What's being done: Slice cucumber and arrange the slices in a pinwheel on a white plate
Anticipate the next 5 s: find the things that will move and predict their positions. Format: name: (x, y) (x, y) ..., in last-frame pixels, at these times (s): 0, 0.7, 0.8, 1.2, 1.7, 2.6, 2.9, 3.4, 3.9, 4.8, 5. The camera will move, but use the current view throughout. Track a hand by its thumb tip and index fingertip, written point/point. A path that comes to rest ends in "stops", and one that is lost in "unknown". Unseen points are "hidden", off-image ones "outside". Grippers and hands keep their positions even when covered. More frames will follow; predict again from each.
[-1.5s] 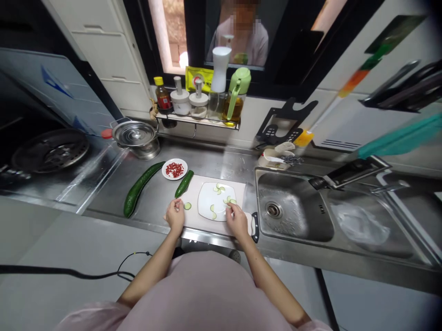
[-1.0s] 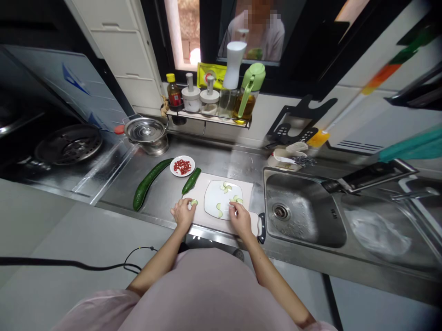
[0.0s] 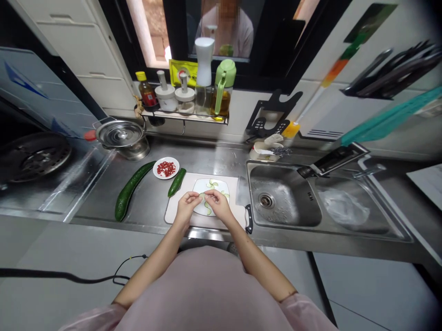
thin cucumber slice: (202, 196) (203, 199) (203, 200) (204, 199) (204, 199) (208, 202) (208, 205) (208, 209) stops
left hand: (202, 197)/(197, 196) (200, 193)/(202, 196) (201, 194)/(202, 195) (205, 199)/(202, 193) (205, 197)/(202, 189) (206, 202)/(205, 197) (204, 204)/(204, 202) (203, 206)/(205, 207) (203, 206)/(205, 208) (206, 204)/(205, 204) (207, 205)/(205, 205)
right hand: (205, 196)/(205, 194) (208, 197)/(206, 197) (208, 198)/(206, 199) (208, 200)/(206, 202) (208, 199)/(208, 201) (209, 200)/(211, 202) (210, 201)/(210, 202) (211, 205)/(210, 205) (211, 205)/(210, 205) (217, 205)/(217, 204) (215, 207)/(216, 207)

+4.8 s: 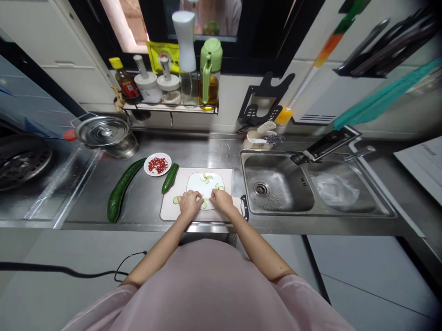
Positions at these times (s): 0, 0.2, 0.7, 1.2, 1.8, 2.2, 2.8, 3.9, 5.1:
thin cucumber slice: (176, 200) (176, 200) (176, 200) (176, 200) (176, 200) (176, 200) (177, 199) hidden (198, 185)
left hand: (202, 198)/(201, 198) (203, 199)/(201, 199) (203, 199)/(201, 200) (202, 199)/(201, 200) (177, 194)/(176, 190) (176, 202)/(173, 198) (176, 202)/(176, 198) unknown
right hand: (212, 198)/(212, 197) (211, 200)/(212, 200) (212, 200)/(213, 200) (217, 193)/(217, 196) (254, 184)/(252, 187) (244, 185)/(244, 187) (236, 188)/(236, 190) (233, 185)/(233, 188) (201, 184)/(200, 187)

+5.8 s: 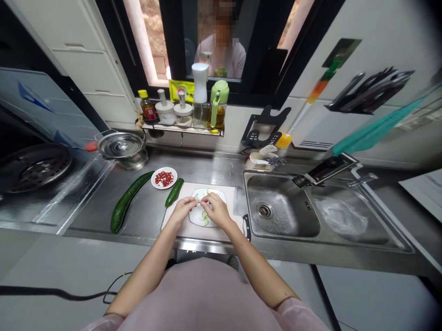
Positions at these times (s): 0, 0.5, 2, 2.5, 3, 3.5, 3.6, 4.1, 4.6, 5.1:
left hand: (200, 200)/(198, 202) (194, 203)/(194, 202) (193, 201)/(194, 199) (193, 201)/(194, 199) (193, 202)/(195, 199) (182, 201)/(181, 198) (183, 205)/(182, 201) (182, 213)/(181, 209) (182, 214)/(180, 212) (180, 213)/(181, 213)
right hand: (203, 201)/(201, 203) (199, 204)/(198, 205) (198, 203)/(197, 203) (198, 203)/(197, 202) (198, 204)/(197, 203) (209, 201)/(207, 202) (211, 202)/(209, 204) (218, 209)/(217, 211) stops

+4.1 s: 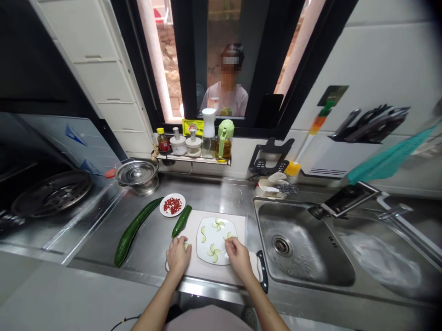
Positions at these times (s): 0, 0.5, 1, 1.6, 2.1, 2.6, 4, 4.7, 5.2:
thin cucumber slice: (186, 246) (185, 246) (186, 246) (193, 238) (200, 228) (205, 227) (204, 235) stops
left hand: (188, 245)/(187, 241) (188, 247)/(186, 244) (186, 246)/(186, 246) (191, 231)/(191, 230) (197, 223)/(195, 220) (199, 223)/(201, 234) (205, 228)/(203, 229) (204, 231)/(199, 225) (199, 234)/(197, 230)
right hand: (227, 243)/(225, 245) (226, 247)/(224, 250) (225, 246)/(223, 248) (218, 241)/(216, 243) (205, 237)/(203, 227) (208, 228)/(209, 230) (208, 232)/(209, 238) (205, 230)/(209, 234) (204, 232)/(206, 232)

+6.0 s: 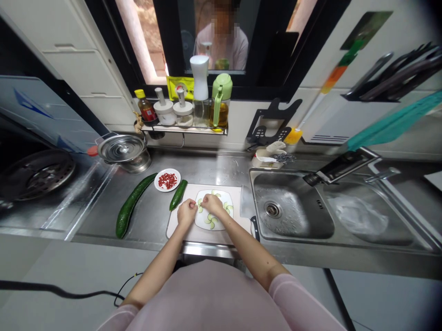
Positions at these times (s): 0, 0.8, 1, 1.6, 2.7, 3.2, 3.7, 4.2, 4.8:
left hand: (195, 207)/(196, 204) (196, 205)/(196, 204) (198, 205)/(197, 204) (198, 206)/(197, 204) (198, 205)/(198, 203) (198, 206)/(198, 203) (198, 206)/(197, 204) (198, 206)/(198, 205) (181, 197)/(181, 195)
right hand: (203, 204)/(203, 204) (203, 203)/(204, 203) (203, 203)/(204, 203) (207, 204)/(208, 204) (202, 203)/(205, 203) (207, 202)/(209, 202) (208, 202)/(210, 203) (232, 201)/(234, 207) (246, 203)/(246, 208)

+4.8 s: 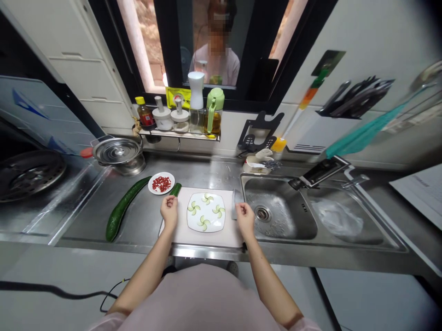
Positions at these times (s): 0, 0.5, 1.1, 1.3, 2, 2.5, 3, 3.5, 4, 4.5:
small red chili piece: hidden hidden hidden hidden (155, 183) (154, 184) (190, 182) (207, 189) (207, 194) (206, 197)
left hand: (175, 198)/(175, 197) (160, 203)/(158, 203) (151, 190)/(150, 189) (152, 187)/(151, 185) (155, 184)/(156, 185) (155, 181)/(155, 183) (188, 183)/(189, 183) (204, 189)/(206, 190) (204, 192)/(205, 193) (204, 195)/(204, 195)
right hand: (237, 204)/(237, 208) (240, 209)/(240, 213) (223, 213)/(225, 217) (216, 213)/(218, 218) (215, 211)/(217, 216) (215, 210)/(217, 216) (211, 191)/(210, 193) (210, 190)/(208, 192) (211, 194)/(210, 196) (209, 197)/(209, 199)

